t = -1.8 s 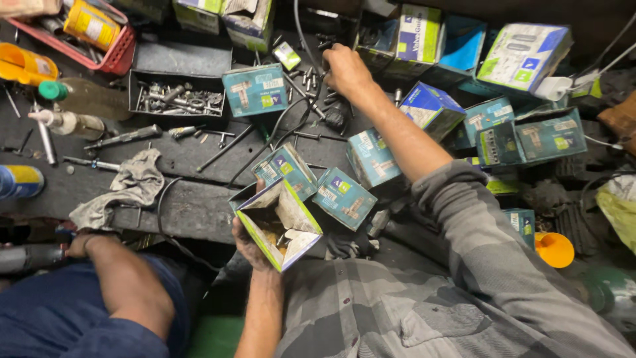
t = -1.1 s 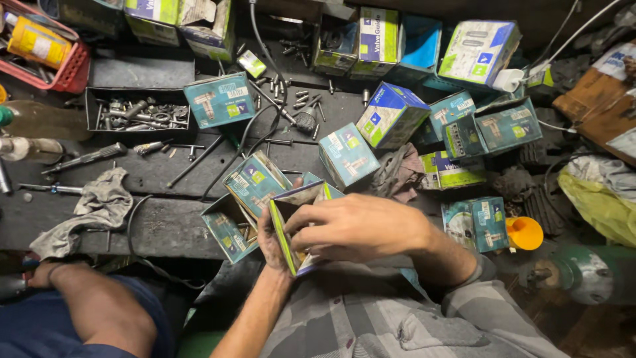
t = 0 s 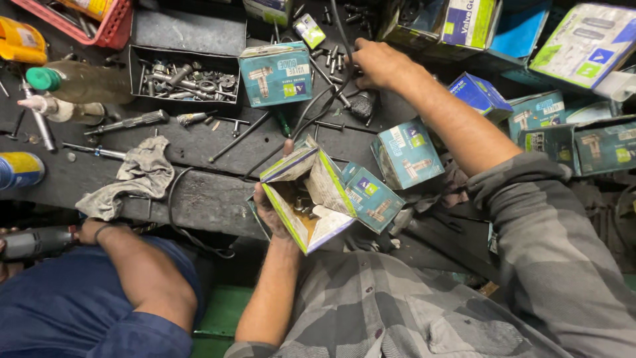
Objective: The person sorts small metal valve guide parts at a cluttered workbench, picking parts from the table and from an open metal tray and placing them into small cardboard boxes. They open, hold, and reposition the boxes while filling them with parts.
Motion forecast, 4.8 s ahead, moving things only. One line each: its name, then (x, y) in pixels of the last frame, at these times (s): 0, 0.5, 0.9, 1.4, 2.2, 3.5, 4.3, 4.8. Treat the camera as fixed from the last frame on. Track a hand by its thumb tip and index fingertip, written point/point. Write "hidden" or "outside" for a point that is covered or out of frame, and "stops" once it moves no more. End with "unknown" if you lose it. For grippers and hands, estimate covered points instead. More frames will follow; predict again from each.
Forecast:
open green and white cardboard box: (306, 196) (309, 195) (317, 198) (320, 208) (306, 203) (298, 227) (299, 227) (343, 221)
few metal valve guides: hidden hidden hidden hidden hidden hidden (398, 46) (382, 218)
left hand: (254, 185)/(291, 143) (256, 182)/(292, 142) (265, 183)/(300, 144) (271, 192)/(310, 153) (255, 202)/(281, 160) (246, 231)/(274, 182) (249, 227)/(275, 182) (296, 205)/(330, 170)
right hand: (360, 87)/(346, 67) (371, 71)/(366, 60) (366, 165)/(369, 155) (390, 120)/(384, 110) (372, 153)/(374, 135) (342, 65)/(337, 44) (388, 65)/(386, 45) (391, 228)/(379, 207)

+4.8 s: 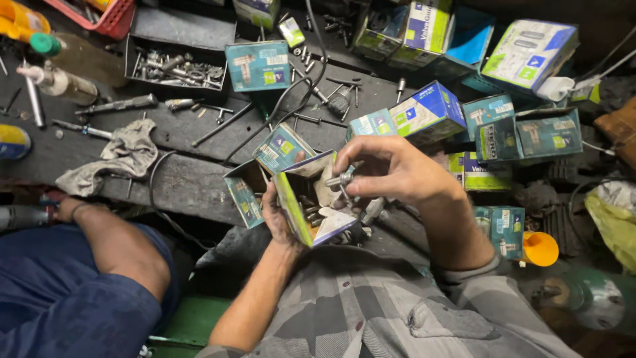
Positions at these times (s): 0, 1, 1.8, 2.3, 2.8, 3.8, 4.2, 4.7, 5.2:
open green and white cardboard box: (313, 201) (310, 200) (283, 205) (286, 199) (286, 203) (288, 199) (314, 198) (336, 223) (339, 225)
handful of metal valve guides: hidden hidden hidden hidden hidden (388, 39) (406, 138) (414, 178) (405, 224)
left hand: (269, 181)/(304, 155) (264, 184)/(295, 155) (233, 200)/(264, 165) (236, 194)/(268, 158) (236, 197)/(267, 161) (237, 195)/(267, 160) (266, 183)/(298, 156) (295, 207)/(327, 185) (298, 212)/(325, 195)
right hand: (349, 191)/(338, 171) (338, 170)/(329, 160) (332, 25)/(330, 0) (339, 35)/(315, 2) (344, 51)/(317, 15) (384, 57)/(385, 32) (434, 128)/(407, 112) (437, 171)/(414, 151) (438, 224)/(399, 208)

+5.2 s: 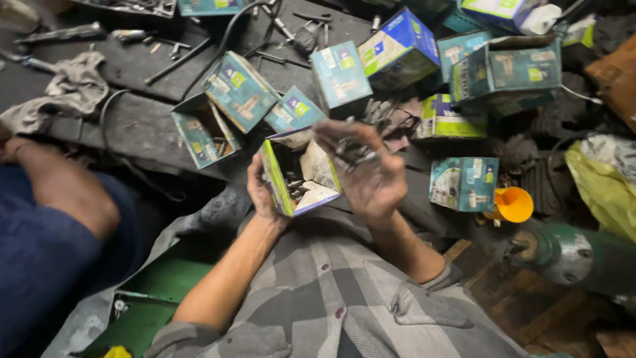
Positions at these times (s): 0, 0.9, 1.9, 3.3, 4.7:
open green and white cardboard box: (301, 171) (233, 175) (210, 151) (233, 170) (223, 168)
left hand: (255, 154)/(288, 139) (178, 165)/(219, 120) (154, 143)/(193, 103) (182, 165)/(213, 136) (173, 157)/(206, 124)
right hand: (388, 152)/(346, 133) (324, 16)/outside outside outside outside

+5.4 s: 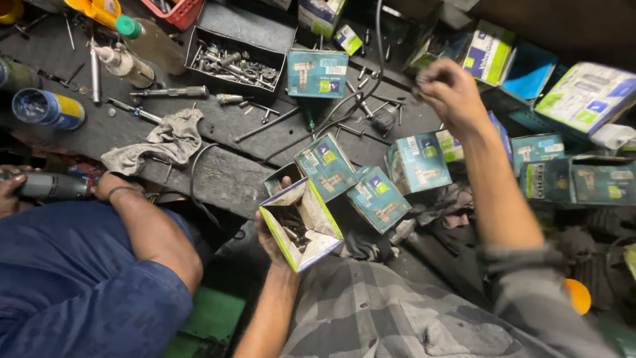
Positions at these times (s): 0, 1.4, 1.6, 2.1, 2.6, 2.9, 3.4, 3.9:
open green and white cardboard box: (301, 223) (312, 237) (315, 235) (315, 232) (315, 229) (314, 223) (375, 262) (408, 275)
bunch of metal valve guides: hidden hidden hidden (362, 57) (369, 49) (430, 89) (472, 200) (503, 229)
left hand: (257, 210)/(282, 181) (268, 217)/(301, 187) (270, 214)/(305, 183) (270, 211)/(305, 182) (271, 209)/(304, 180) (270, 202)/(305, 175) (356, 208)/(404, 215) (391, 230)/(417, 237)
right hand: (424, 87)/(428, 76) (356, 58)/(359, 24) (366, 53)/(369, 37) (362, 68)/(358, 52) (372, 59)/(373, 47) (433, 93)/(435, 85) (478, 210)/(478, 196) (507, 242)/(508, 230)

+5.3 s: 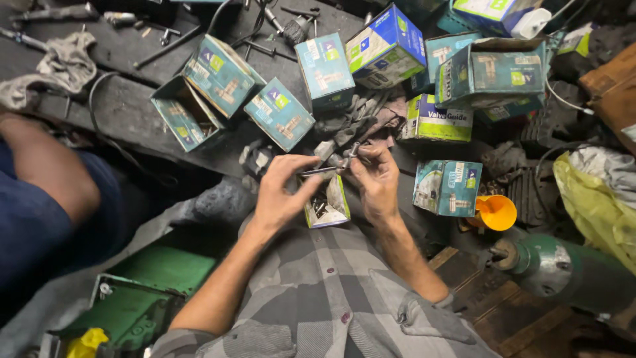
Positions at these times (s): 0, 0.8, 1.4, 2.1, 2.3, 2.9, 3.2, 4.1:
dark grey rag: (353, 117) (353, 117) (353, 117) (353, 117) (353, 117) (353, 117) (353, 117) (389, 102)
small metal valve guide: (314, 172) (284, 155) (289, 152) (299, 153) (299, 153) (298, 154) (295, 153) (276, 149)
bunch of metal valve guides: (352, 153) (339, 168) (333, 174) (310, 172) (330, 209) (335, 184) hidden hidden
left hand: (316, 179)/(314, 162) (286, 161)/(285, 149) (290, 159)/(291, 146) (296, 158)/(298, 146) (296, 159)/(298, 146) (294, 159)/(296, 147) (292, 158)/(294, 145) (276, 153)/(280, 141)
right hand: (354, 163)/(362, 155) (348, 175)/(343, 158) (341, 176)/(331, 158) (326, 182)/(320, 174) (327, 179)/(321, 182) (347, 170)/(327, 170) (339, 178)/(324, 169) (469, 117)/(453, 106)

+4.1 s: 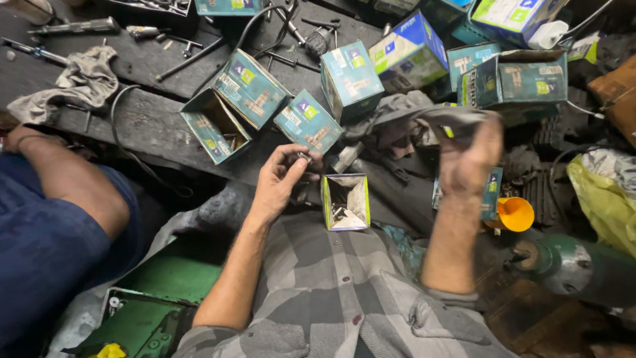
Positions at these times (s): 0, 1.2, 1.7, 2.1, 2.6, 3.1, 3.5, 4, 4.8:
dark grey rag: (417, 111) (386, 164) (380, 167) (389, 187) (390, 142) (401, 135) stops
thin metal engine valve: (283, 60) (283, 60) (283, 60) (283, 60) (283, 60) (273, 51) (277, 48) (366, 149) (359, 176)
small metal valve guide: (304, 158) hidden hidden hidden (311, 167) (295, 165) (287, 160) (309, 163) (330, 166)
left hand: (304, 163)/(307, 150) (373, 180)/(375, 168) (371, 181)/(374, 185) (369, 199)/(372, 189) (306, 173)/(306, 169) (292, 174)/(290, 164) (281, 170)/(279, 154) (302, 170)/(302, 158) (336, 172)/(333, 140)
right hand: (495, 124)/(478, 114) (379, 186)/(389, 175) (380, 197)/(379, 184) (390, 183)/(397, 176) (414, 128)/(410, 106) (296, 58)/(286, 58) (285, 59)/(285, 52) (384, 167)/(380, 167) (387, 185)/(379, 192)

